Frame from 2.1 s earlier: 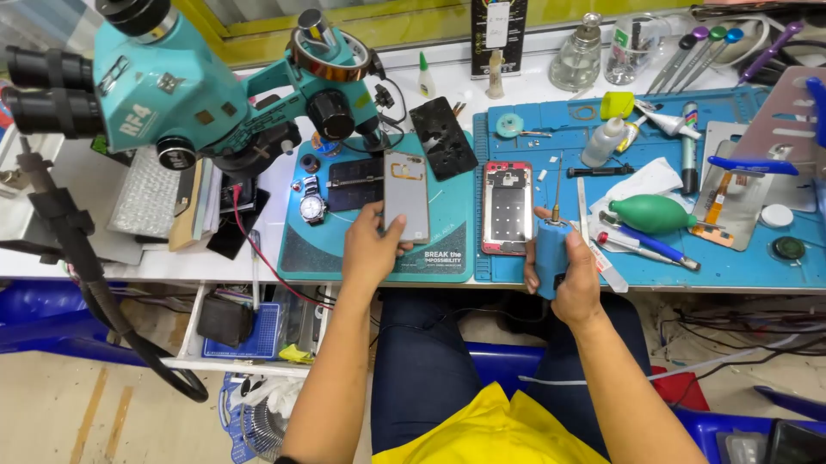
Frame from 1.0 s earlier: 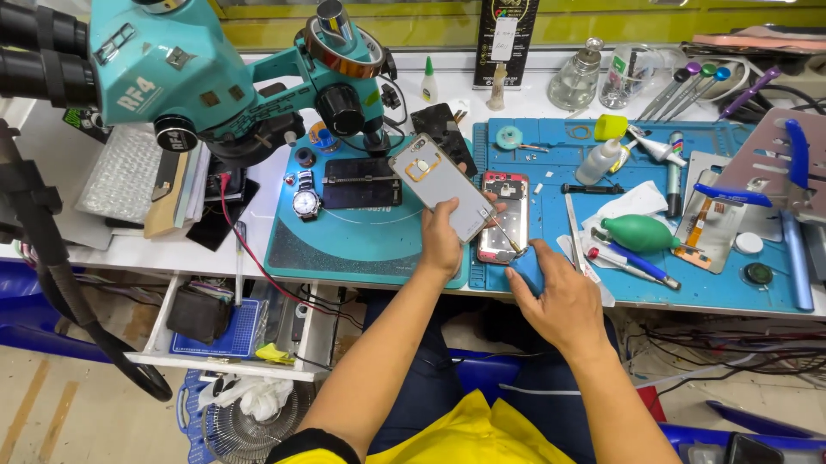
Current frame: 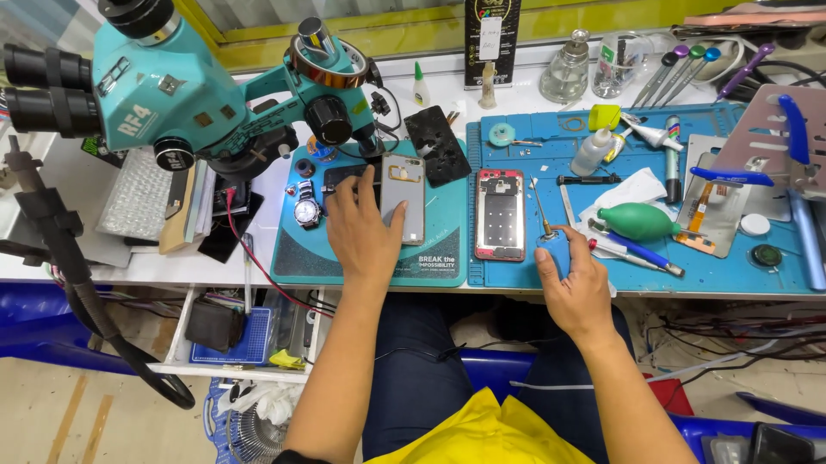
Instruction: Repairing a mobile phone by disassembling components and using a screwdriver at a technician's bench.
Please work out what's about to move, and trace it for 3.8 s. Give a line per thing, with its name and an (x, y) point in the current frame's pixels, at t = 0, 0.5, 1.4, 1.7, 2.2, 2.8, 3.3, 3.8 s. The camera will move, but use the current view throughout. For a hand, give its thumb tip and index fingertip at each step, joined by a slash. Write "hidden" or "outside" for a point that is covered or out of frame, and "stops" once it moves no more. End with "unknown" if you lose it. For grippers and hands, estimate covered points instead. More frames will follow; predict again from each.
red phone frame: (499, 215) (499, 199) (463, 177) (450, 179) (442, 183) stops
blue electric rotary tool: (554, 255) (561, 251) (561, 251) (533, 257) stops
left hand: (399, 205)/(369, 170) (522, 237)/(486, 174) (475, 168)/(472, 164) (412, 173)/(459, 155) (396, 186)/(445, 158) stops
right hand: (542, 251)/(554, 232) (553, 246)/(563, 230) (549, 245)/(561, 232) (509, 258)/(541, 234) stops

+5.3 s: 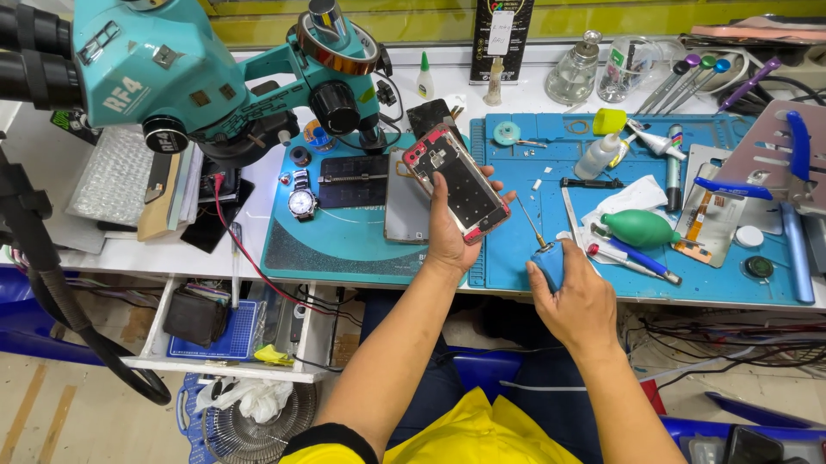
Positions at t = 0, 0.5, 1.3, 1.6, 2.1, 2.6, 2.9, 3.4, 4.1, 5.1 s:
red phone frame: (456, 182) (463, 183) (470, 184) (472, 184) (472, 183) (473, 182) (475, 183) (477, 183) (482, 184) (486, 185)
left hand: (430, 172)/(474, 162) (449, 171)/(479, 168) (504, 194)/(496, 172) (509, 196)/(497, 173) (508, 194)/(491, 169) (509, 194)/(493, 169) (510, 197)/(496, 171) (514, 198)/(501, 172) (521, 200)/(507, 175) (525, 202)/(514, 177)
right hand: (531, 265)/(561, 244) (520, 268)/(551, 245) (523, 268)/(555, 246) (525, 265)/(555, 244) (533, 260)/(560, 242) (520, 257)/(548, 234) stops

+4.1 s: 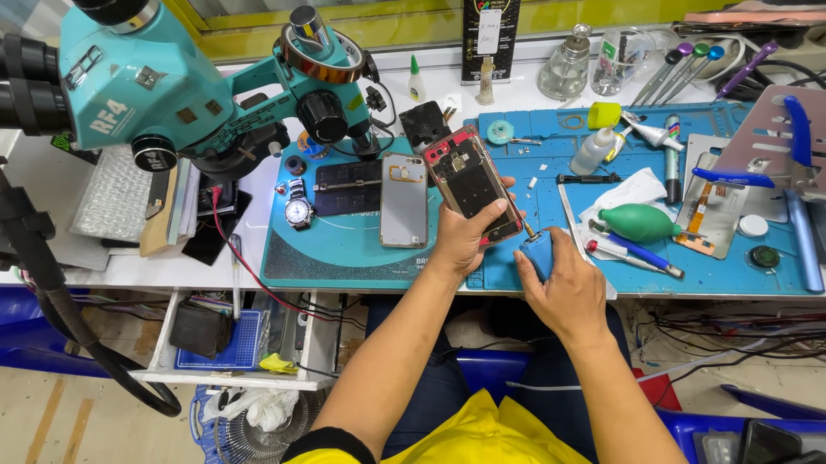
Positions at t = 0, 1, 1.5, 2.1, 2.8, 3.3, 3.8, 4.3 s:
left hand: (513, 201)/(498, 176) (516, 202)/(505, 178) (496, 192)/(503, 170) (507, 191)/(500, 172) (506, 193)/(497, 172) (491, 190)/(471, 163) (496, 194)/(476, 166) (501, 197)/(486, 168)

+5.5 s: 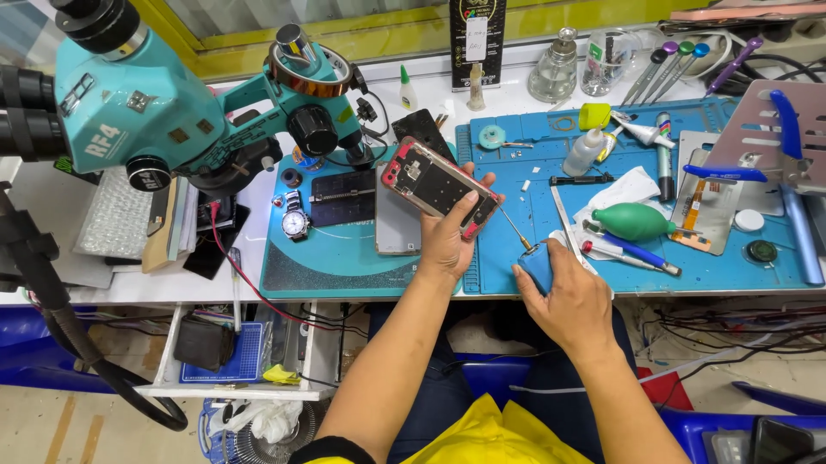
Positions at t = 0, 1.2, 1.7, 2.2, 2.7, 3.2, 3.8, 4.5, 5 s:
red phone frame: (440, 188) (446, 188) (446, 189) (477, 194) (487, 196) (493, 201) (467, 194) (483, 196) (469, 192)
blue electric rotary tool: (537, 267) (536, 269) (537, 269) (544, 264) (551, 258) (555, 257) (540, 256) (543, 264) (548, 274)
left hand: (479, 193)/(456, 167) (484, 202)/(458, 168) (483, 203)/(458, 169) (507, 208)/(505, 179) (518, 213)/(517, 178) (530, 219)/(529, 190) (484, 194)/(490, 174) (522, 222)/(510, 196) (468, 174)/(495, 181)
right hand: (512, 271)/(545, 244) (515, 273)/(545, 244) (515, 272)/(545, 244) (522, 265)/(552, 240) (524, 259)/(554, 235) (524, 256)/(556, 234) (520, 259)/(559, 238) (514, 250)/(518, 228) (519, 224)/(571, 176)

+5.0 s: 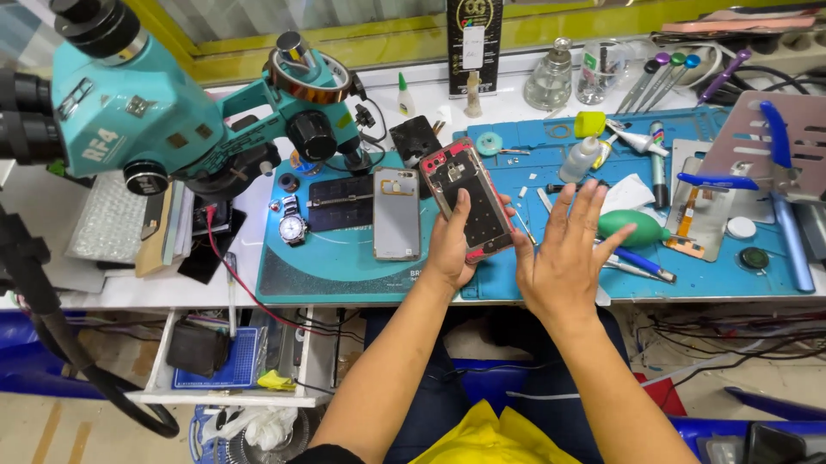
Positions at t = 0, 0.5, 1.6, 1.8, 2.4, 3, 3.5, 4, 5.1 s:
red phone frame: (466, 200) (471, 201) (482, 213) (483, 214) (480, 210) (476, 209) (478, 210) (476, 207) (487, 212)
left hand: (465, 182)/(491, 189) (465, 186)/(494, 192) (517, 222)/(508, 201) (518, 224)/(509, 203) (510, 214)/(503, 199) (506, 212)/(499, 196) (509, 216)/(503, 196) (503, 211)/(497, 193) (514, 215)/(511, 207)
right hand: (516, 231)/(567, 184) (512, 226)/(561, 176) (516, 200)/(510, 185) (515, 198)/(507, 181) (516, 211)/(522, 192) (515, 198)/(509, 201) (506, 205)/(503, 199) (508, 204)/(514, 193) (561, 168)/(559, 172)

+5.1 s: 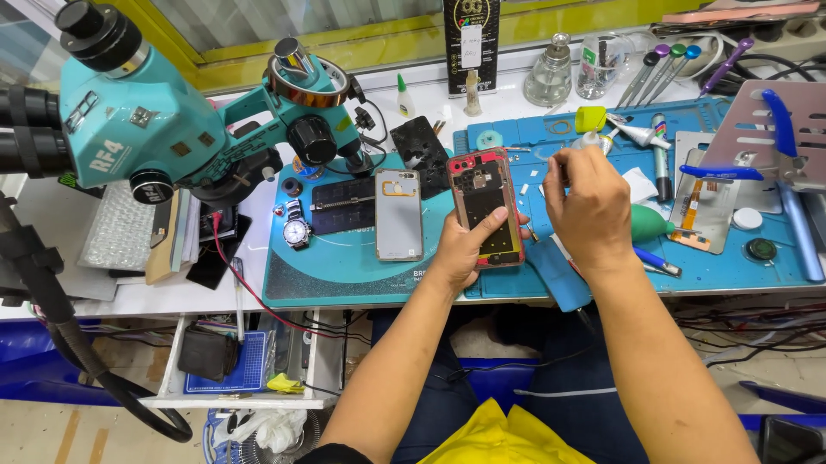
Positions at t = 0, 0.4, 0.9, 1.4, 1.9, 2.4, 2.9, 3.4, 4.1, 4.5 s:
red phone frame: (485, 208) (461, 199) (451, 193) (465, 195) (470, 194) (475, 194) (476, 191) (478, 192) (446, 196) (442, 197)
left hand: (512, 209)/(509, 201) (414, 195)/(467, 172) (409, 196)/(466, 174) (435, 203)/(481, 191) (450, 198)/(487, 199) (448, 200)/(471, 180) (446, 195)/(479, 181) (448, 201)/(482, 184) (393, 206)/(461, 174) (394, 204)/(449, 170)
right hand: (558, 161)/(556, 165) (513, 218)/(514, 219) (512, 204)/(515, 201) (463, 196)/(476, 208) (470, 195)/(476, 214) (475, 196)/(491, 194) (477, 196)/(478, 197) (473, 193)/(477, 195) (525, 215)/(527, 212) (508, 216)/(511, 194)

